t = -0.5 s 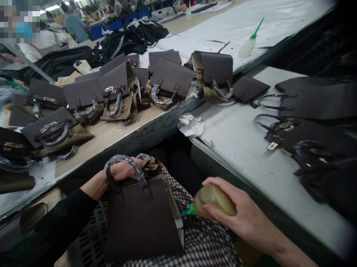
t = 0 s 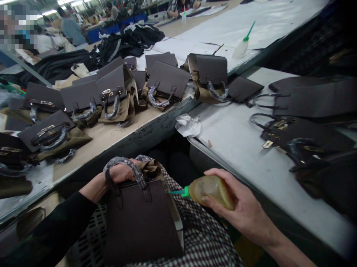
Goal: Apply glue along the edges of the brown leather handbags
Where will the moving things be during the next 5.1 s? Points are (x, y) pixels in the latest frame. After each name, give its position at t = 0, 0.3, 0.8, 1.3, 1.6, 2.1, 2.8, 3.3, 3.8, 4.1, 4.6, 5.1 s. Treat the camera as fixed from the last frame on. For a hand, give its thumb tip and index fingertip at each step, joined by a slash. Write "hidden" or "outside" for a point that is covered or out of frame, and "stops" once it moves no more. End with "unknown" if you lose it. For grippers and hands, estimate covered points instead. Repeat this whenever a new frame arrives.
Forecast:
yellowish glue squeeze bottle with green nozzle: (210, 192) (215, 201) (223, 185) (210, 187) (217, 188) (218, 202) (224, 200) (228, 199) (229, 187) (209, 181) (206, 182) (206, 185)
brown leather handbag with olive lining and wrapped handles: (143, 217) (143, 217) (151, 194) (152, 206) (153, 211) (154, 217) (154, 222) (152, 221) (147, 194) stops
left hand: (143, 180)/(152, 175) (143, 180)/(149, 176) (134, 179)/(137, 181) (126, 211)/(141, 210) (124, 223)/(142, 222) (123, 234)/(146, 225) (127, 238)/(146, 235) (124, 229)/(142, 225) (129, 214)/(143, 211) (125, 218)/(142, 212) stops
right hand: (205, 194)/(206, 176) (210, 199)/(207, 182) (222, 184)/(224, 170) (204, 186)/(204, 173) (213, 184)/(214, 174) (213, 199)/(212, 187) (220, 200)/(220, 185) (226, 192)/(222, 182) (229, 181)/(228, 171) (205, 179)/(208, 168) (202, 181)/(203, 171) (203, 180)/(205, 174)

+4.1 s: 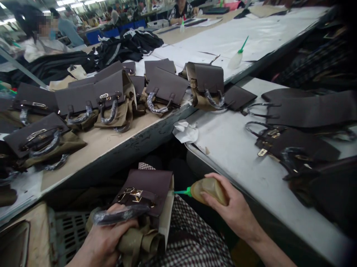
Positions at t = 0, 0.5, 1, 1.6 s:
yellowish glue squeeze bottle with green nozzle: (208, 192) (205, 193) (205, 195) (210, 225)
left hand: (120, 233)/(139, 226) (119, 234)/(140, 226) (120, 233)/(139, 228) (128, 223)/(139, 225)
right hand: (204, 190)/(206, 177) (201, 191)/(201, 180) (202, 190)/(203, 183) (207, 216)/(201, 204)

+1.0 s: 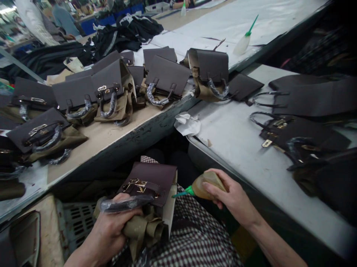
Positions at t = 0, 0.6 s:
yellowish glue squeeze bottle with green nozzle: (207, 186) (212, 214)
left hand: (124, 221)/(142, 217) (131, 212)/(142, 214)
right hand: (204, 181)/(205, 175) (209, 206)/(203, 195)

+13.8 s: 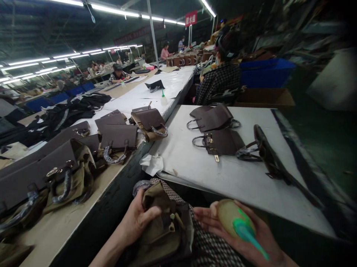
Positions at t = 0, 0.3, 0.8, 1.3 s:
yellowish glue squeeze bottle with green nozzle: (236, 221) (215, 220) (189, 214) (209, 204)
brown leather handbag with olive lining and wrapped handles: (166, 226) (163, 222) (161, 223) (155, 226)
left hand: (160, 203)/(157, 188) (168, 226)/(159, 184) unknown
right hand: (233, 202)/(215, 212) (211, 197)/(195, 212) (191, 190)/(181, 200) (206, 183)/(188, 191)

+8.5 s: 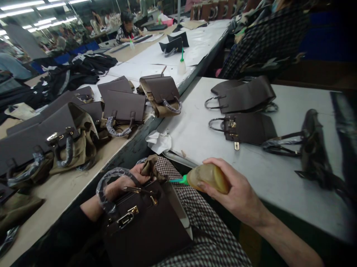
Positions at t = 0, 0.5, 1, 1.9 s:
yellowish glue squeeze bottle with green nozzle: (207, 179) (214, 196) (214, 204) (212, 183)
brown leather handbag with olive lining and wrapped handles: (146, 224) (146, 225) (146, 229) (157, 207)
left hand: (157, 181)/(156, 172) (157, 184)/(158, 176) (160, 185)/(158, 178) (154, 209)/(157, 212)
right hand: (201, 180)/(204, 165) (205, 196)/(205, 179) (208, 204)/(205, 190) (207, 184)/(211, 171)

